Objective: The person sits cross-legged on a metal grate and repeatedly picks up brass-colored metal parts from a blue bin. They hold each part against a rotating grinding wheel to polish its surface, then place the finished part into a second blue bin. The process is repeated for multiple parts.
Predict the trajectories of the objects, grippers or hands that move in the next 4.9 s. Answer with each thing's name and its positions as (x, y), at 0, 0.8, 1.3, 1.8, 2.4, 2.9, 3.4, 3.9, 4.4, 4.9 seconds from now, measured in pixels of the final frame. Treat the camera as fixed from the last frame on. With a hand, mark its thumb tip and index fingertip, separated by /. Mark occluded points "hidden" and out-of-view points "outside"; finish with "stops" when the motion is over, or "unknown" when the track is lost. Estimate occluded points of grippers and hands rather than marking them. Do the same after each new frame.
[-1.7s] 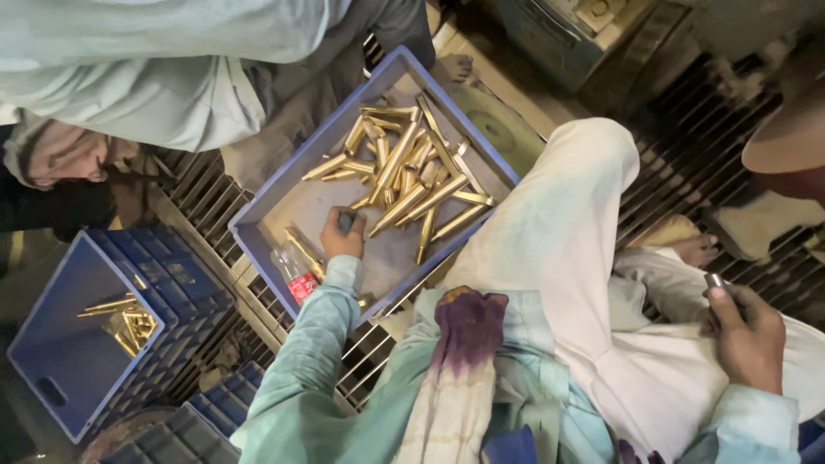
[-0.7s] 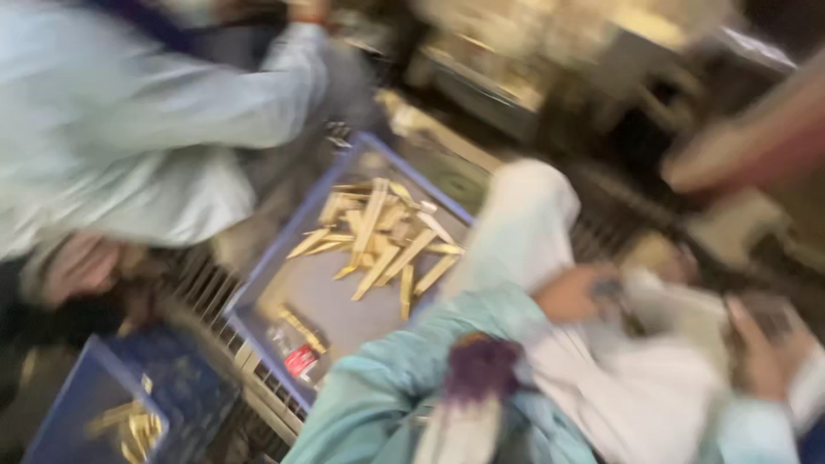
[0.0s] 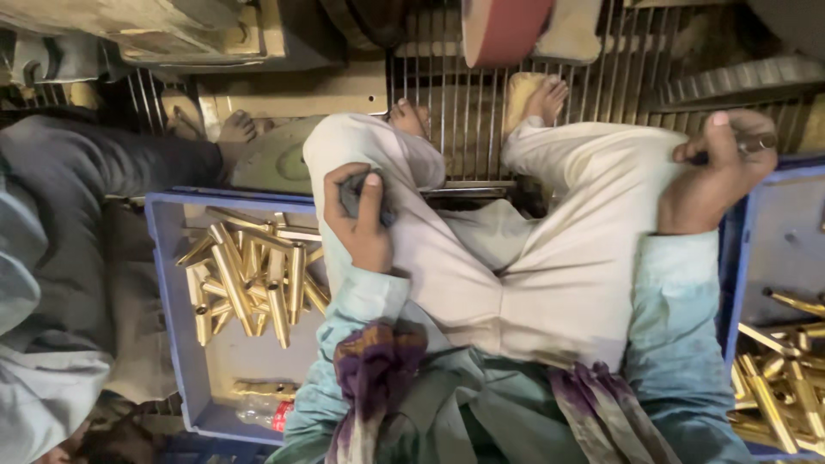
black-handled metal holding tool: (751, 146) (723, 119) hidden hidden (575, 170) (584, 167) (563, 165) (586, 209) (803, 248) (817, 254)
small grey cloth pad: (361, 196) (364, 183) (411, 146) (513, 171) (529, 180) (518, 204) (516, 210) (469, 232) (511, 198) (506, 191)
left hand: (374, 177)/(365, 170) (379, 165)/(369, 159) (442, 151)/(434, 142) (535, 188)/(527, 165) (554, 193)/(544, 166) (549, 223)/(542, 187) (545, 220)/(538, 181) (490, 242)/(488, 228) (528, 207)/(525, 195) (523, 201)/(518, 189)
right hand: (720, 121)/(729, 129) (682, 102)/(688, 109) (596, 97)/(605, 95) (542, 146)/(550, 140) (546, 185)/(550, 171) (549, 174)/(554, 171) (536, 167)/(542, 162) (565, 204)/(574, 202) (788, 225)/(791, 225) (756, 192)/(770, 202)

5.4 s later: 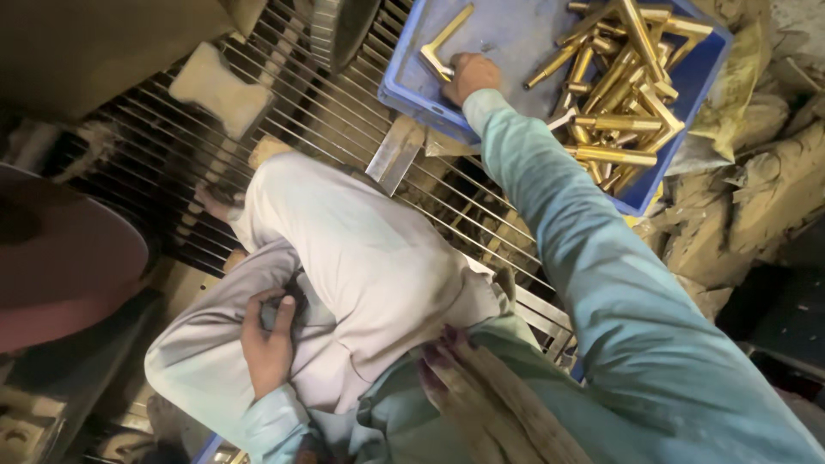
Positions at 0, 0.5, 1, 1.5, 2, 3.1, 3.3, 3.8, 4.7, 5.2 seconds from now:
brass L-shaped tap body: (442, 45) (452, 74) (241, 349) (227, 339) (223, 346) (218, 341) (212, 344) (199, 341) (194, 342) (209, 330)
black-handled metal holding tool: (478, 64) (479, 72) (276, 321) (301, 263) (291, 280) (292, 282) (299, 290) (301, 295) (286, 301) (300, 307)
small grey cloth pad: (272, 313) (264, 317) (255, 338) (246, 360) (230, 367) (236, 360) (223, 364) (212, 363) (206, 363) (216, 355)
left hand: (289, 300)/(281, 293) (280, 299)/(271, 294) (250, 380)/(229, 350) (198, 363)/(206, 347) (185, 367)/(201, 348) (201, 347)/(195, 336) (212, 343)/(192, 336) (232, 345)/(194, 332) (193, 355)/(196, 326) (228, 343)/(203, 316)
right hand: (448, 86)/(457, 71) (444, 82)/(439, 77) (246, 353)/(249, 345) (306, 286)/(288, 265) (292, 297)/(272, 281) (288, 302)/(276, 284) (297, 309)/(280, 289) (301, 314)/(279, 292) (278, 313)/(259, 290) (296, 330)/(259, 304)

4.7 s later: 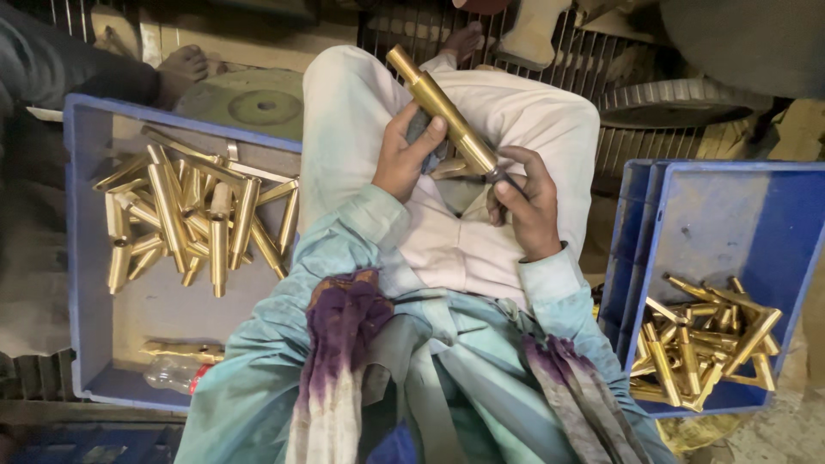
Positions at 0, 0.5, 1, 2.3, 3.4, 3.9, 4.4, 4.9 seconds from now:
brass L-shaped tap body: (445, 113) (462, 125) (451, 154) (450, 140) (446, 24) (445, 26) (437, 27) (449, 14)
black-handled metal holding tool: (505, 184) (498, 199) (508, 213) (553, 160) (524, 35) (522, 35) (505, 37) (533, 26)
small grey cloth pad: (420, 130) (436, 138) (392, 121) (355, 127) (372, 32) (372, 28) (374, 32) (373, 23)
left hand: (443, 119)/(451, 109) (468, 148)/(472, 114) (399, 103)/(402, 70) (377, 109)/(377, 98) outside outside outside/(372, 6) outside
right hand: (499, 183)/(499, 156) (477, 203)/(476, 158) (479, 226)/(477, 179) (549, 167)/(555, 144) (522, 40)/(529, 23) (519, 25)/(519, 29) (515, 17)/(511, 36) (532, 35)/(538, 17)

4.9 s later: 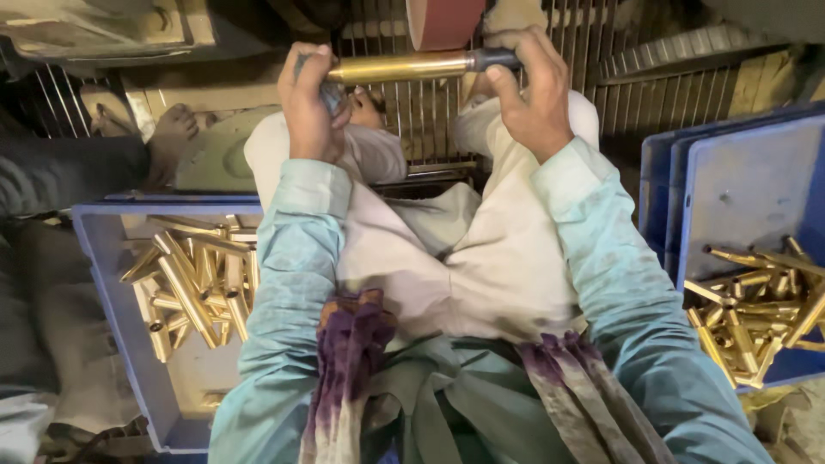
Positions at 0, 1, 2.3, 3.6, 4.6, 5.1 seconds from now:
brass L-shaped tap body: (402, 66) (416, 63) (419, 71) (463, 61) (457, 54) (444, 65)
black-handled metal holding tool: (494, 59) (507, 58) (513, 64) (555, 59) (552, 53) (522, 57)
small grey cloth pad: (329, 90) (339, 85) (350, 92) (388, 75) (374, 76) (374, 81)
left hand: (321, 51)/(322, 61) (335, 46)/(333, 57) (341, 54)/(343, 67) (370, 44)/(374, 58) (357, 41)/(367, 52) (354, 46)/(364, 56)
right hand: (494, 69)/(497, 49) (507, 68)/(509, 48) (507, 62)/(511, 56) (548, 62)/(554, 53) (546, 67)/(552, 43) (527, 40)/(523, 46)

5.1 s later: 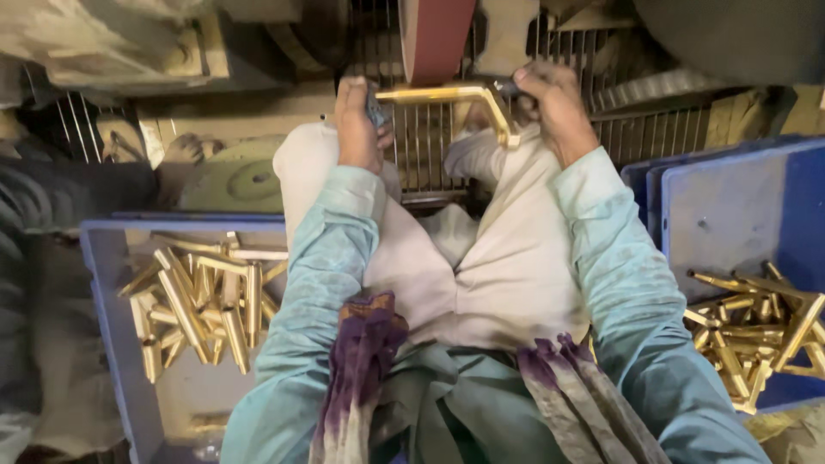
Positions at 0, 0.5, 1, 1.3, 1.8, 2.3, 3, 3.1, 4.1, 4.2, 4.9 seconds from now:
brass L-shaped tap body: (441, 95) (436, 95) (429, 86) (427, 95) (419, 134) (239, 254) (273, 296) (278, 304) hidden hidden hidden
black-handled metal holding tool: (512, 88) (523, 87) (523, 84) (514, 88) (511, 148) (495, 198) (479, 189) (479, 191) (445, 213) (457, 206) (441, 204)
small grey cloth pad: (376, 110) (367, 111) (357, 108) (359, 113) (330, 131) (127, 326) (265, 361) (271, 364) (402, 242) (399, 237) (400, 223)
left hand: (358, 78)/(367, 87) (347, 78)/(359, 86) (334, 74)/(349, 82) (337, 82)/(350, 90) (342, 101)/(338, 110) (134, 304)/(132, 305) (273, 341)/(259, 345) (277, 343)/(264, 350) (417, 236)/(411, 230) (415, 230)/(411, 223) (404, 197)/(401, 192)
right hand: (517, 73)/(513, 78) (514, 83)/(515, 77) (514, 87)/(517, 72) (508, 88)/(510, 76) (499, 150)/(496, 141) (499, 205)/(488, 195) (485, 191)/(476, 187) (484, 192)/(475, 188) (427, 223)/(435, 212) (436, 216)/(443, 206) (429, 218)/(433, 202)

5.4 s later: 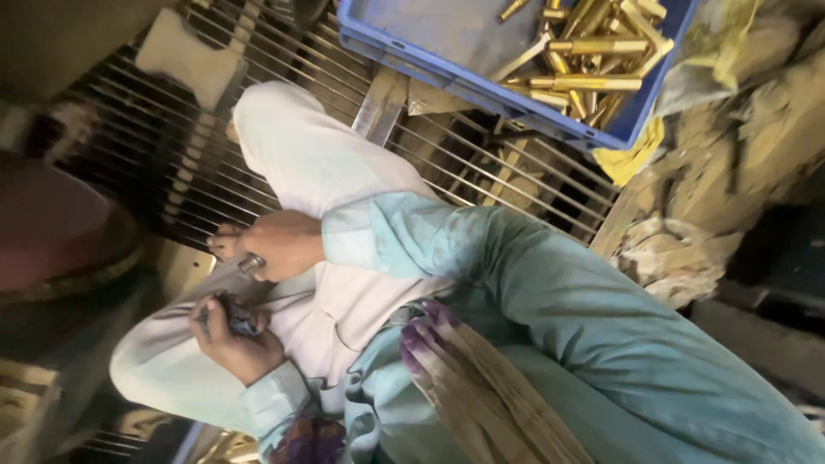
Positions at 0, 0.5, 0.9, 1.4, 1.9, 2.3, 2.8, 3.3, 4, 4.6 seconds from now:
brass L-shaped tap body: (592, 82) (592, 82) (592, 82) (540, 1) outside (233, 370) outside outside outside outside
black-handled metal holding tool: (253, 264) (395, 74) (555, 85) (544, 80) (547, 74) (374, 283) (311, 306) (318, 289) (329, 242) (350, 237)
small grey cloth pad: (236, 317) (198, 309) (166, 305) (166, 314) (200, 303) (302, 328) (286, 365) (291, 348) (253, 382) (193, 456)
left hand: (211, 302)/(210, 299) (188, 286)/(181, 288) (166, 285)/(155, 288) (169, 291)/(162, 295) (210, 279)/(194, 275) (274, 307)/(288, 283) (251, 360)/(256, 341) (256, 338)/(259, 325) (290, 360)/(224, 354) (219, 441)/(179, 422)
right hand: (260, 275)/(251, 264) (382, 81)/(377, 66) (548, 92)/(555, 79) (523, 84)/(532, 68) (517, 81)/(539, 55) (344, 310)/(325, 268) (312, 324)/(287, 296) (321, 308)/(306, 287) (324, 230)/(324, 250) (348, 234)/(339, 236)

